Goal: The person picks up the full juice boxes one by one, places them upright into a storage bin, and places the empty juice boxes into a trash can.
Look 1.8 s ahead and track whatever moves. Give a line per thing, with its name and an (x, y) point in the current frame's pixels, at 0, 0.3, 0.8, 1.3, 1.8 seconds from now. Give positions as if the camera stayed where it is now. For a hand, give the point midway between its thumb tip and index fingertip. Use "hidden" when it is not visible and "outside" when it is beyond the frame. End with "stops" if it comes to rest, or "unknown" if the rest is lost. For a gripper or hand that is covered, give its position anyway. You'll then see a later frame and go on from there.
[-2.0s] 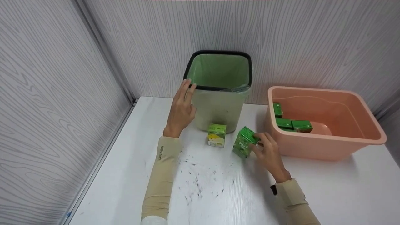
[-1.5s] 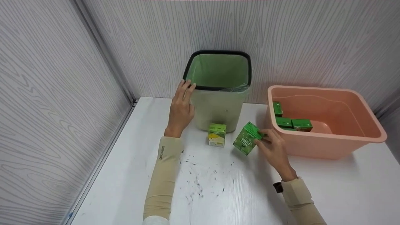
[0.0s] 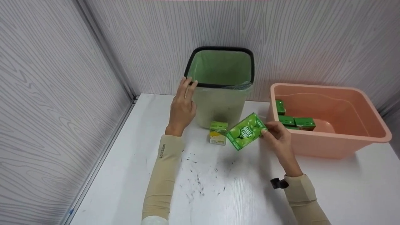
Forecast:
green juice box: (246, 131) (246, 128) (246, 121) (249, 112) (248, 106)
right hand: (260, 125) (262, 122) (261, 115) (264, 106) (264, 102)

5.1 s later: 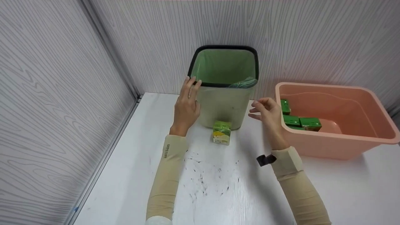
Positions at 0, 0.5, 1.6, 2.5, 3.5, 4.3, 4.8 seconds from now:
yellow, green and white juice box: (222, 133) (222, 133) (222, 133) (222, 132) (226, 130) (233, 120) (236, 116)

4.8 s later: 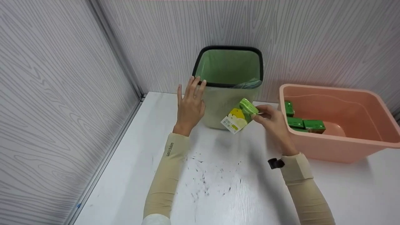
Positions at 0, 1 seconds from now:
yellow, green and white juice box: (239, 116) (242, 107)
right hand: (251, 108) (256, 101)

